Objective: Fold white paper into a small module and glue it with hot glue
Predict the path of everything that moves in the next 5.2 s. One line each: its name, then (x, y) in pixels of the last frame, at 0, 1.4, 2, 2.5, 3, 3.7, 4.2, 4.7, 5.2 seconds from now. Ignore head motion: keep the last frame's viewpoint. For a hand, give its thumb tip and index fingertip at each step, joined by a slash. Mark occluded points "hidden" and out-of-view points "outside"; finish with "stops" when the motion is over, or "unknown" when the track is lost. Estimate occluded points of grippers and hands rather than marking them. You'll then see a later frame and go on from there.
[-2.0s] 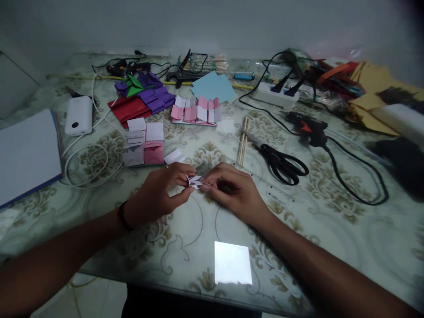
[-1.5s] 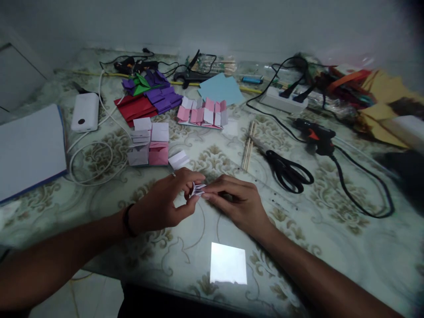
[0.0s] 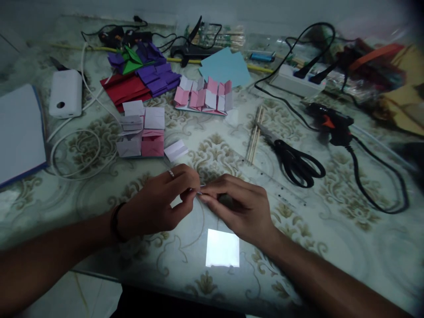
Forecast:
left hand: (192, 190)/(200, 198) (189, 195)/(201, 200) (187, 188)/(189, 193) (188, 186)/(191, 191) (189, 183)/(186, 190) (191, 192)/(195, 196) (192, 192)/(192, 201) (189, 188)/(188, 195) (185, 191)/(193, 195)
right hand: (200, 196)/(197, 194) (201, 198)/(206, 212) (200, 191)/(197, 193) (202, 188)/(198, 189) (205, 187)/(202, 188) (202, 194)/(202, 196) (205, 194)/(206, 199) (211, 190)/(211, 192) (201, 195)/(202, 200)

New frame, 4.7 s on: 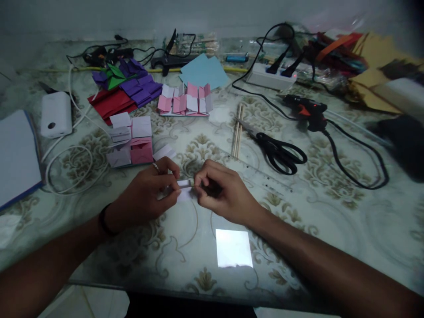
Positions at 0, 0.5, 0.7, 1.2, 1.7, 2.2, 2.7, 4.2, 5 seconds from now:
left hand: (177, 190)/(177, 196) (175, 193)/(182, 196) (176, 192)/(180, 194) (169, 185)/(174, 187) (178, 185)/(179, 189) (179, 186)/(180, 189) (181, 192)/(181, 198) (178, 184)/(179, 190) (172, 179)/(168, 187)
right hand: (198, 189)/(198, 191) (190, 195)/(191, 200) (192, 195)/(191, 199) (196, 187)/(195, 190) (189, 185)/(188, 187) (192, 184)/(191, 185) (192, 188)/(191, 193) (189, 190)/(188, 191) (189, 183)/(188, 184)

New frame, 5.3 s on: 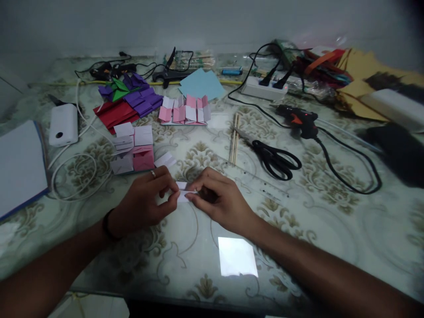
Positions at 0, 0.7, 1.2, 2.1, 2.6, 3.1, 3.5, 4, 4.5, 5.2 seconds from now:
small folded white paper: (184, 192) (184, 197) (185, 206) (185, 194) stops
left hand: (175, 190)/(175, 197) (179, 195)/(180, 201) (177, 203)/(181, 208) (174, 194)/(175, 198) (179, 194)/(182, 197) stops
right hand: (187, 195)/(187, 194) (186, 200)/(186, 201) (186, 205)/(185, 209) (187, 195)/(188, 195) (188, 196)/(186, 194) (185, 199)/(186, 200) (186, 197)/(187, 198) (187, 194)/(189, 194) (189, 195)/(191, 202) (190, 196)/(189, 199)

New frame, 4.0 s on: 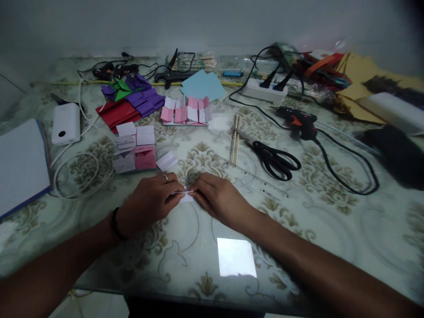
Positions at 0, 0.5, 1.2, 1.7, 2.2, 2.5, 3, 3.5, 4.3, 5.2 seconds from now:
black hot glue gun with orange trigger: (299, 120) (299, 120) (299, 120) (297, 118) (314, 111) (337, 97) (292, 118) (280, 165) (248, 199) (252, 202)
left hand: (182, 193)/(183, 194) (183, 192)/(180, 196) (183, 193)/(182, 197) (178, 197)/(190, 183) (174, 189)/(185, 193) (175, 193)/(185, 192) (175, 187)/(185, 187) (175, 188)/(182, 190) (179, 193)/(190, 199) (181, 196)/(195, 194)
right hand: (188, 192)/(190, 193) (190, 194)/(192, 201) (191, 195)/(190, 198) (304, 108)/(304, 107) (299, 118)/(301, 114) (301, 127)/(306, 125) (270, 144)/(278, 147) (244, 171)/(250, 180) (228, 213)/(230, 209) (232, 217)/(241, 216)

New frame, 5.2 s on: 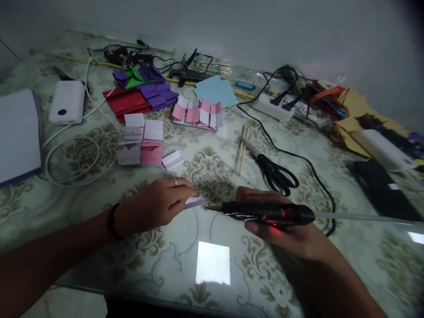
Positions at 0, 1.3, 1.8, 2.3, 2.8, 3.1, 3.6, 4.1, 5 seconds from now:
small folded white paper: (194, 201) (196, 207) (195, 210) (194, 211) (194, 209) (194, 206) (195, 199) (194, 195) (192, 193)
black hot glue gun with orange trigger: (268, 214) (245, 219) (241, 220) (244, 219) (249, 219) (253, 216) (258, 213) (258, 209) (260, 196)
left hand: (187, 197)/(201, 197) (185, 206)/(207, 201) (185, 208)/(207, 202) (186, 208)/(208, 203) (184, 205)/(206, 200) (183, 203)/(204, 197) (180, 198)/(205, 194) (179, 194)/(203, 189) (180, 193)/(203, 188)
right hand: (242, 226)/(248, 226) (223, 221)/(237, 231) (218, 221)/(238, 235) (220, 222)/(238, 233) (226, 220)/(243, 231) (229, 215)/(248, 227) (232, 212)/(249, 223) (234, 209)/(251, 221) (237, 194)/(248, 205)

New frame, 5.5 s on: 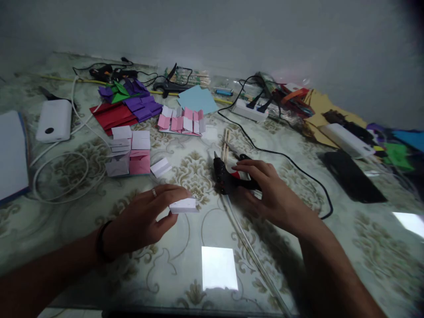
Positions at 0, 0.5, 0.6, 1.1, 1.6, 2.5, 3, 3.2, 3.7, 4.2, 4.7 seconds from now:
small folded white paper: (184, 205) (196, 220) (196, 222) (193, 223) (190, 225) (190, 224) (190, 224) (190, 224) (191, 222) (189, 225) (188, 225)
left hand: (173, 207)/(189, 196) (180, 221)/(198, 227) (180, 222)/(200, 228) (190, 222)/(197, 219) (185, 220)/(185, 227) (185, 221)/(185, 223) (182, 218)/(182, 225) (180, 218)/(179, 225) (181, 213)/(179, 223) (180, 217)/(183, 223) (183, 221)/(182, 226)
right hand: (239, 186)/(232, 171) (204, 211)/(201, 211) (200, 218)/(202, 222) (198, 222)/(203, 226) (189, 225)/(193, 226) (197, 223)/(201, 229) (197, 223)/(202, 230) (198, 220)/(203, 230) (199, 218)/(204, 229) (197, 223)/(199, 227) (190, 225)/(191, 225)

